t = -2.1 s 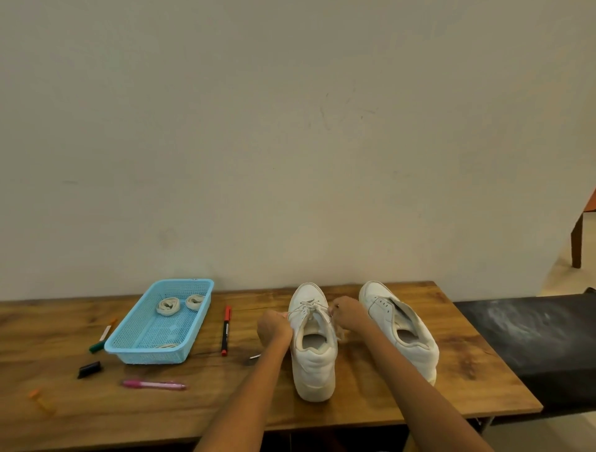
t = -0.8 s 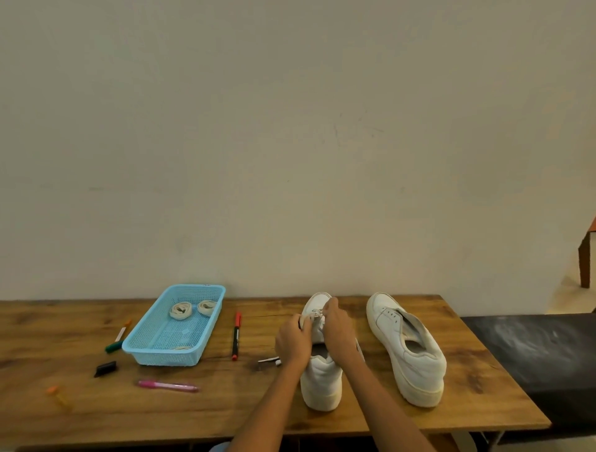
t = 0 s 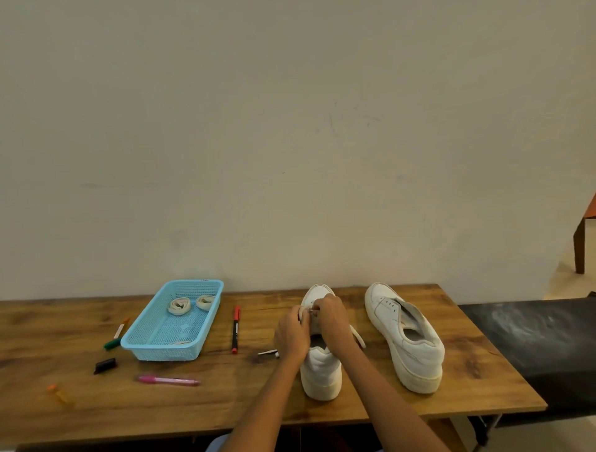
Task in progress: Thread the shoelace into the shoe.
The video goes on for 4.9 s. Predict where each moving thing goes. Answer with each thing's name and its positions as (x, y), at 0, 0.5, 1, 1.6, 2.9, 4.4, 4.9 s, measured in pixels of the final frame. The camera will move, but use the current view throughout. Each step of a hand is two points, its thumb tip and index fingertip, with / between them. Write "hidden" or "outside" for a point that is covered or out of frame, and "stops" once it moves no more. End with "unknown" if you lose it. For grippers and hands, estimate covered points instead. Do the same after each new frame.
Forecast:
left hand: (303, 305)/(305, 312) (302, 295)/(306, 321) (276, 300)/(289, 300) (294, 296)/(294, 312) (293, 293)/(297, 283) (276, 293)/(275, 297) (301, 293)/(303, 303)
right hand: (307, 313)/(316, 315) (311, 305)/(313, 300) (322, 307)/(333, 298) (320, 308)/(335, 303) (322, 315)/(327, 309) (340, 279)/(329, 281) (320, 327)/(331, 327)

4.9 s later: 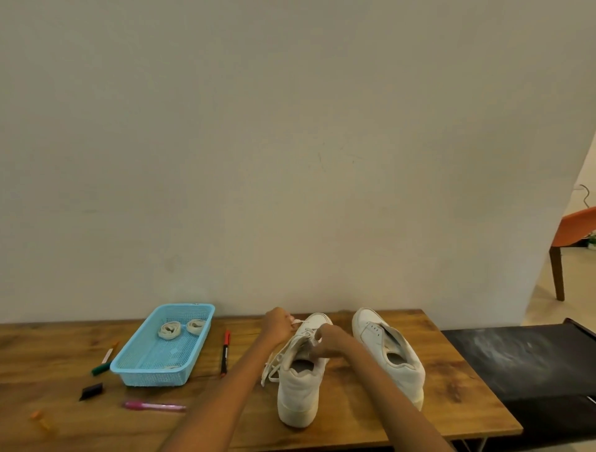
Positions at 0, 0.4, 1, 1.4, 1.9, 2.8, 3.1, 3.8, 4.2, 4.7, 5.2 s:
white shoelace: (297, 337) (312, 336) (312, 335) (312, 334) (311, 334) (320, 332) (310, 334) (314, 335) (313, 334) stops
left hand: (290, 317)/(292, 328) (308, 328)/(309, 328) (308, 329)/(307, 333) (307, 330)/(305, 335) (305, 331)/(305, 337) (301, 328)/(295, 328) (287, 332)/(292, 332) (301, 337)/(295, 347) (296, 338)/(291, 346) (296, 338)/(289, 344) (289, 339)/(283, 346)
right hand: (307, 351)/(318, 351) (321, 336)/(318, 344) (325, 336)/(318, 342) (323, 336)/(317, 343) (318, 332)/(316, 342) (402, 278)/(393, 285) (314, 329)/(323, 338) (324, 330)/(326, 339) (323, 334)/(322, 332) (321, 330)/(328, 340) (332, 344)/(334, 349)

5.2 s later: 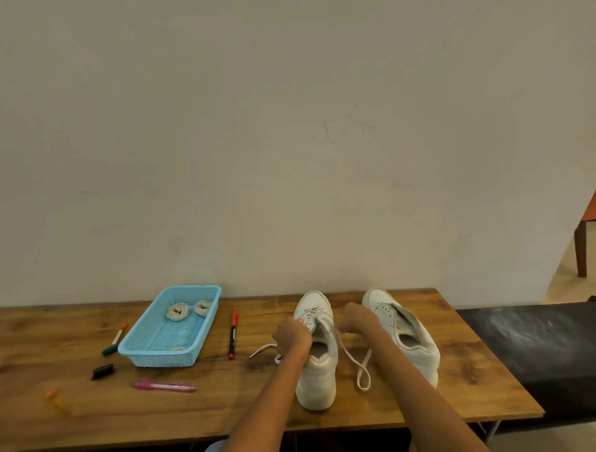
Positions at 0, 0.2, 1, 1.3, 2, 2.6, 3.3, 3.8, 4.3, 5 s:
white shoelace: (317, 315) (319, 315) (311, 314) (313, 314) (308, 316) (305, 318) stops
left hand: (297, 320)/(291, 327) (307, 316)/(299, 325) (307, 316)/(301, 308) (313, 320)/(310, 318) (296, 321)/(304, 331) (295, 321)/(303, 330) (295, 318)/(301, 329) (299, 323)/(294, 340) (301, 314)/(295, 326) (272, 306)/(284, 314)
right hand: (341, 325)/(344, 330) (334, 315)/(337, 320) (311, 321)/(324, 309) (305, 351)/(312, 327) (321, 312)/(318, 312) (312, 314)/(310, 317) (309, 315)/(307, 311) (318, 323)/(328, 310) (316, 321)/(330, 312) (319, 320)/(322, 309)

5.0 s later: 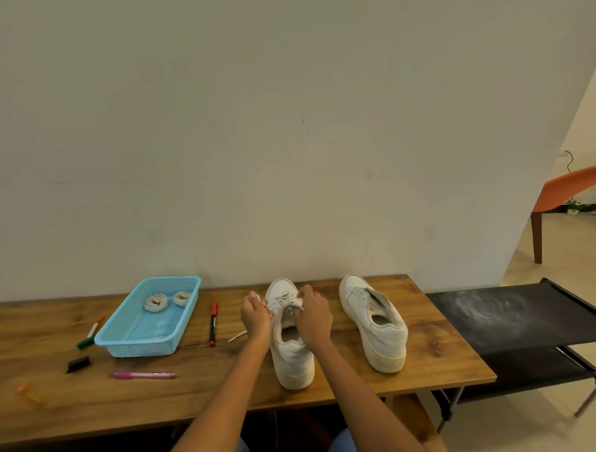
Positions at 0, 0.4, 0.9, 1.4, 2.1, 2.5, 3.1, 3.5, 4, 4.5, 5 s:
white shoelace: (281, 301) (280, 304) (281, 303) (286, 302) (269, 323) (268, 321) (266, 306) (279, 303) (277, 312) (260, 340) (260, 338)
left hand: (251, 292)/(263, 300) (277, 303)/(274, 318) (276, 313)/(276, 324) (275, 302)/(273, 295) (243, 245)/(250, 248) (255, 315)/(259, 324) (260, 279)/(265, 280) (250, 291)/(260, 289) (293, 279)/(298, 291) (293, 302)/(296, 304) (286, 306)/(293, 315)
right hand: (297, 305)/(300, 294) (293, 303)/(287, 297) (301, 302)/(300, 294) (306, 304)/(303, 297) (269, 302)/(270, 284) (286, 298)/(280, 292) (260, 284)/(266, 283) (305, 268)/(303, 269) (297, 279)/(297, 281) (298, 305)/(296, 307) (304, 307)/(299, 313)

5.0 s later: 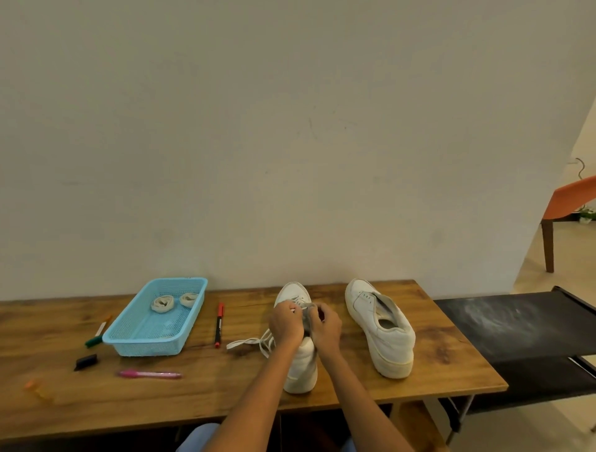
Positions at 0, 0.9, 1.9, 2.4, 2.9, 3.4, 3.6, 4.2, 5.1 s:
white shoelace: (265, 339) (267, 339) (300, 305) (300, 304) (300, 304) (288, 304) stops
left hand: (292, 307)/(299, 317) (299, 304)/(304, 314) (282, 307)/(281, 309) (282, 306)/(279, 315) (279, 298)/(281, 302) (282, 309)/(284, 315) (281, 312)/(282, 317) (279, 311)/(283, 317) (275, 310)/(281, 316)
right hand: (310, 310)/(305, 315) (309, 303)/(305, 312) (311, 284)/(318, 294) (315, 309)/(319, 318) (340, 307)/(335, 291) (301, 305)/(297, 312) (297, 307)/(296, 315) (288, 309)/(294, 318) (287, 343)/(287, 321)

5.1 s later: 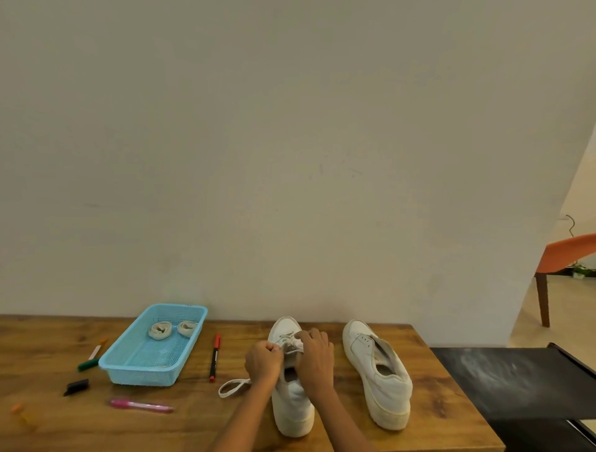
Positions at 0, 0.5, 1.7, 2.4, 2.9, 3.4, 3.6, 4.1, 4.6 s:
white shoelace: (288, 342) (289, 342) (281, 343) (286, 341) (269, 334) (281, 338) (277, 337) (281, 352) (294, 338)
left hand: (274, 347)/(279, 354) (276, 347)/(282, 353) (234, 326)/(241, 323) (274, 354)/(269, 358) (252, 309)/(259, 312) (282, 303)/(281, 306) (257, 309)/(260, 312) (285, 313)/(298, 323) (289, 336)/(293, 334)
right hand: (284, 383)/(285, 359) (301, 354)/(299, 339) (300, 345)/(312, 329) (308, 346)/(303, 328) (286, 311)/(290, 306) (277, 323)/(279, 311) (291, 310)/(290, 325) (288, 332)/(292, 333) (302, 350)/(302, 354)

